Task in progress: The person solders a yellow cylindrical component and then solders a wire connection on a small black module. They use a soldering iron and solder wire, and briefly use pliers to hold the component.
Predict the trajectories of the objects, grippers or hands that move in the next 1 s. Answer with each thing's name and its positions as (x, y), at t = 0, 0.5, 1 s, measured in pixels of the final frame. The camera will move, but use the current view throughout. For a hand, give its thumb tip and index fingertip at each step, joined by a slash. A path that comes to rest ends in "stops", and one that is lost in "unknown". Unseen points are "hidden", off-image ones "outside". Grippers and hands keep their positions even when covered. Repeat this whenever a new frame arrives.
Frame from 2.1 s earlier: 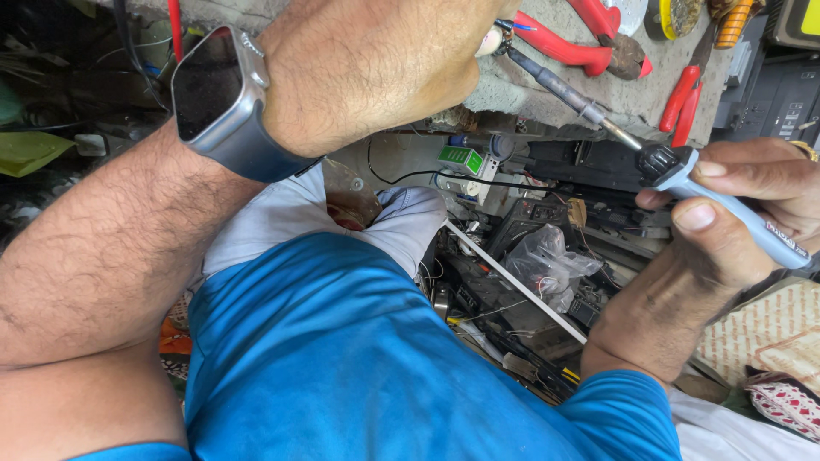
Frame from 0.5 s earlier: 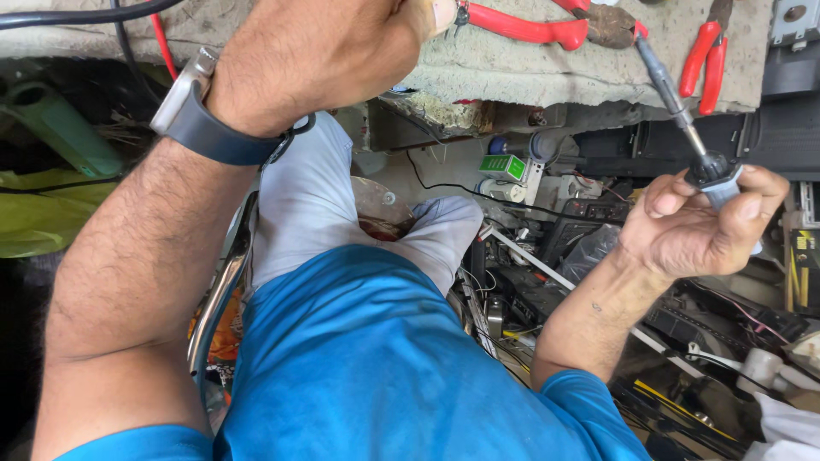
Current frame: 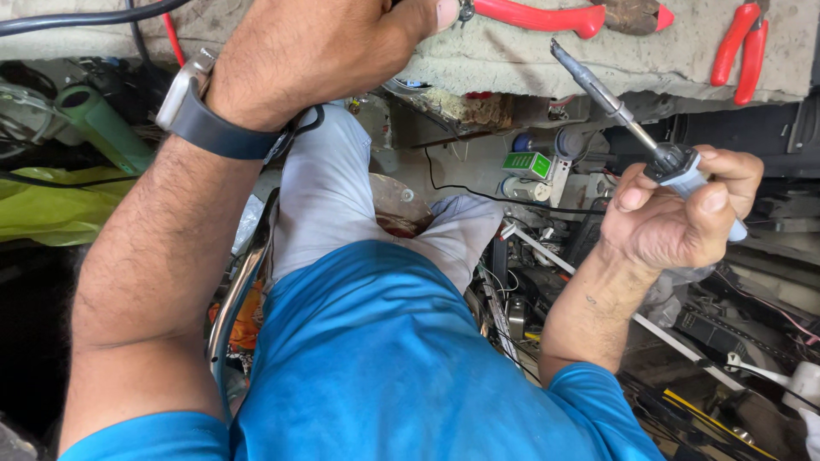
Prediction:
light blue soldering iron: (669, 163) (662, 151) (659, 147)
right hand: (724, 191)/(707, 170) (717, 180)/(685, 163) (715, 175)/(683, 159)

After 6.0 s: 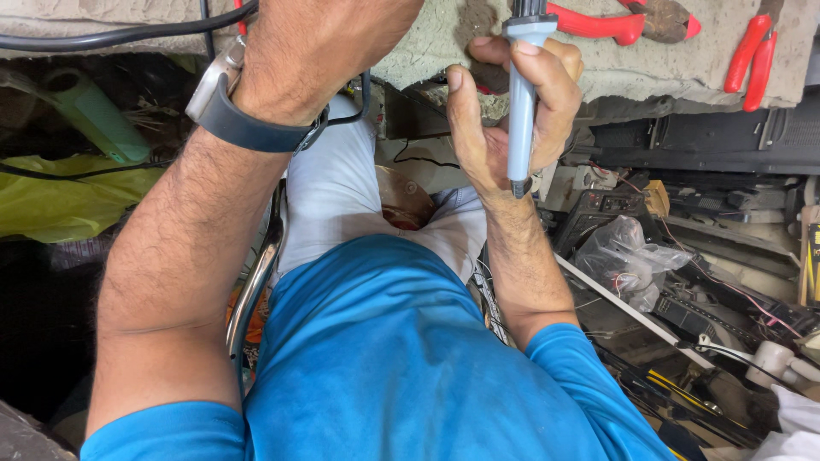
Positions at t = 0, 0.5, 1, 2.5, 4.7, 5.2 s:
light blue soldering iron: (527, 38) hidden hidden (695, 156) hidden hidden
black cable with small black module: hidden outside outside (503, 17) outside outside

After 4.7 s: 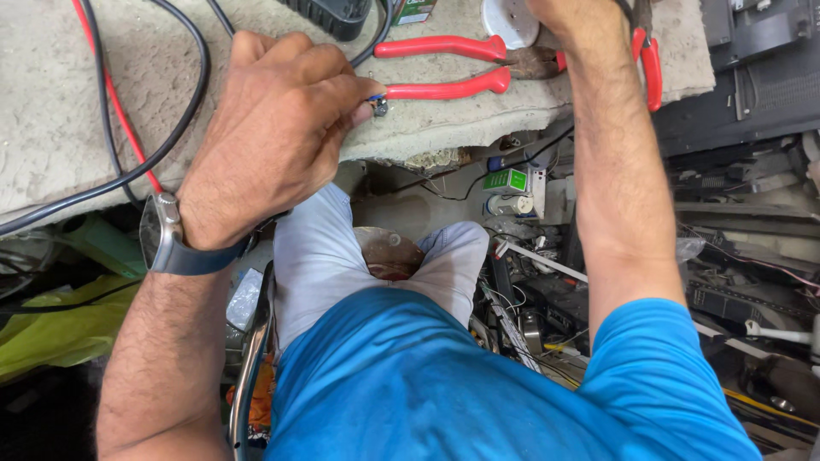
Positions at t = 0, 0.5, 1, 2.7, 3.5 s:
light blue soldering iron: hidden hidden (691, 49) (466, 133) (468, 118)
black cable with small black module: (378, 104) (367, 109) (369, 153) (385, 141) (384, 127)
left hand: (359, 116)/(374, 93) (360, 118)/(362, 88) (344, 133)/(353, 103) unknown

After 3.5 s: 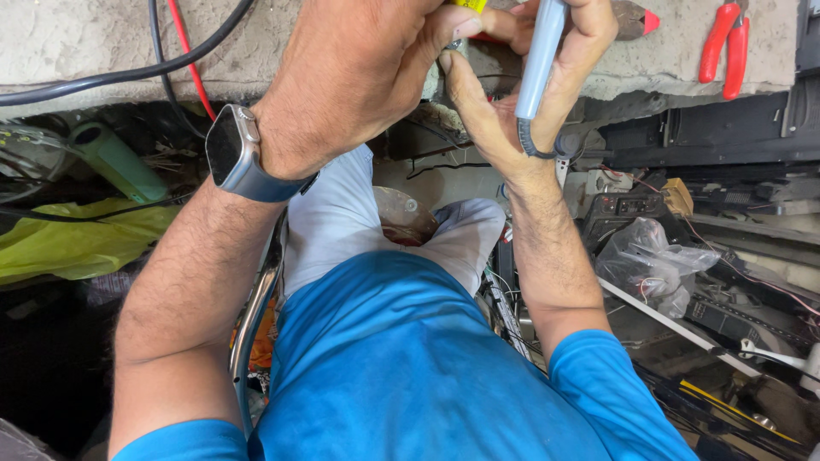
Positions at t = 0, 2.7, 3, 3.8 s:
light blue soldering iron: (543, 49) (708, 158) (747, 125) hidden
black cable with small black module: (452, 45) (602, 69) (602, 69) (439, 35)
small yellow tube: (469, 5) hidden hidden outside
right hand: (449, 54)/outside (736, 169)/(710, 158) (648, 144)/(647, 143) (380, 5)/outside

